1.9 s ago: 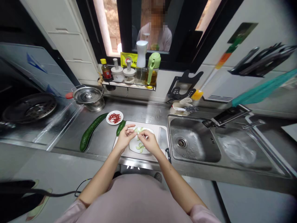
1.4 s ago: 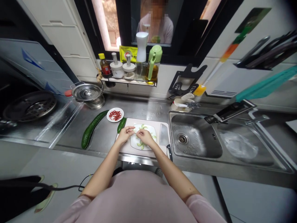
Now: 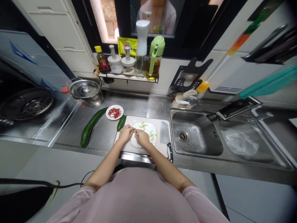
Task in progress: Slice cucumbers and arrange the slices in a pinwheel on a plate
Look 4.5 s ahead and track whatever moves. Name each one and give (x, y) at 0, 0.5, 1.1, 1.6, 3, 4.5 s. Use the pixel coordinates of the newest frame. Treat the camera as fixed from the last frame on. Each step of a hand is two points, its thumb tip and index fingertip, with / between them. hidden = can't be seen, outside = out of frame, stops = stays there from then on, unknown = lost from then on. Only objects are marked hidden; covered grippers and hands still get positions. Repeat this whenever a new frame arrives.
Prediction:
left hand: (133, 131)/(135, 130) (134, 131)/(135, 130) (134, 131)/(135, 129) (134, 131)/(135, 129) (118, 136)/(118, 134) (125, 139)/(123, 138)
right hand: (137, 134)/(136, 132) (136, 135)/(135, 133) (136, 135)/(135, 133) (136, 135)/(136, 132) (180, 135)/(180, 133) (178, 136)/(178, 134)

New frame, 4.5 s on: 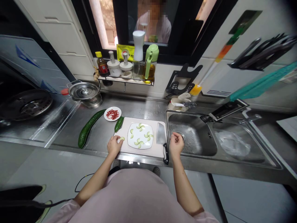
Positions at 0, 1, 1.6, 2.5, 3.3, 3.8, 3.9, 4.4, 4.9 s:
thin cucumber slice: (122, 139) (134, 126) (136, 125) (135, 126) (131, 128) (131, 131) stops
left hand: (122, 139)/(120, 138) (135, 130)/(133, 124) (135, 125)/(136, 123) (136, 128)/(135, 122) (130, 130)/(129, 127) (128, 132)/(128, 131) stops
right hand: (173, 135)/(173, 134) (137, 129)/(136, 129) (139, 128)/(136, 128) (138, 129)/(138, 130) (134, 129)/(134, 129) stops

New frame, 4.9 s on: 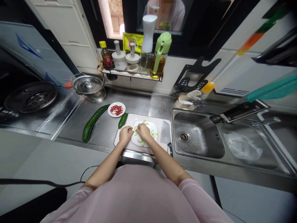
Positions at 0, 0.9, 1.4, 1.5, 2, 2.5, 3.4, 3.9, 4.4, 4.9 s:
left hand: (133, 131)/(132, 129) (133, 131)/(133, 129) (133, 130)/(133, 129) (133, 130)/(133, 129) (132, 128)/(131, 126) (132, 130)/(132, 128) (120, 124)/(120, 124) (115, 117)/(115, 117) (119, 113)/(118, 112) (117, 110)/(116, 112)
right hand: (138, 129)/(138, 129) (138, 127)/(139, 127) (138, 126)/(139, 126) (138, 126)/(139, 126) (154, 119)/(154, 120) (164, 127)/(164, 129) (184, 133)/(183, 134) (181, 133)/(182, 134) (181, 134)/(181, 135) (177, 132)/(177, 133)

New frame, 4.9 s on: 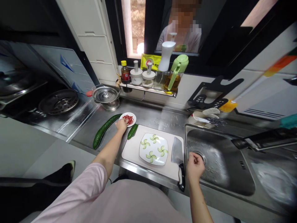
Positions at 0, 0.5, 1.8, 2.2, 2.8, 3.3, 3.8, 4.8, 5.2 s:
small red chili piece: hidden (126, 119) (155, 133) (159, 136) (155, 139) stops
left hand: (127, 121)/(127, 122) (127, 118)/(128, 118) (155, 133)/(153, 131) (150, 132)/(149, 130) (152, 137)/(151, 135) (153, 137)/(152, 136) (153, 137)/(152, 136) (152, 137)/(151, 136) (147, 133)/(146, 132)
right hand: (190, 153)/(190, 154) (190, 153)/(190, 154) (156, 135)/(155, 136) (160, 136)/(159, 137) (157, 138)/(156, 140) (156, 138)/(156, 140) (156, 138)/(156, 140) (157, 138)/(157, 139) (162, 136)/(161, 137)

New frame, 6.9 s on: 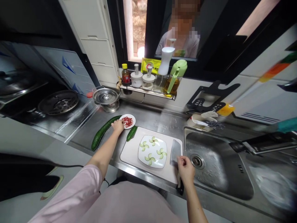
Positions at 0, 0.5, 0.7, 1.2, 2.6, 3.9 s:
small red chili piece: hidden hidden hidden (124, 123) (147, 134) (160, 147)
left hand: (123, 123)/(124, 123) (125, 124)/(125, 124) (124, 123)/(124, 124) (124, 125)/(124, 125) (146, 133)/(146, 129) (159, 147)/(161, 144)
right hand: (179, 157)/(179, 160) (178, 156)/(178, 159) (177, 156)/(178, 159) (178, 158)/(178, 161) (169, 148)/(167, 148) (166, 152)/(165, 153)

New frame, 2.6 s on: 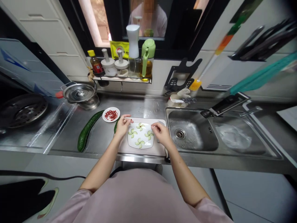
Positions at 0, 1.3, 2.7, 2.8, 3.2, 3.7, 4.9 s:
small red chili piece: (131, 120) (146, 129) (148, 133) stops
left hand: (130, 119)/(130, 116) (146, 129)/(147, 126) (148, 133)/(148, 134) (148, 133)/(148, 134) (147, 133)/(148, 133) (148, 133)/(148, 134) (135, 125)/(136, 125)
right hand: (152, 127)/(151, 128) (152, 132)/(152, 133) (150, 134)/(150, 135) (150, 135)/(150, 135) (151, 134)/(151, 135) (151, 134)/(151, 135) (164, 132)/(163, 132)

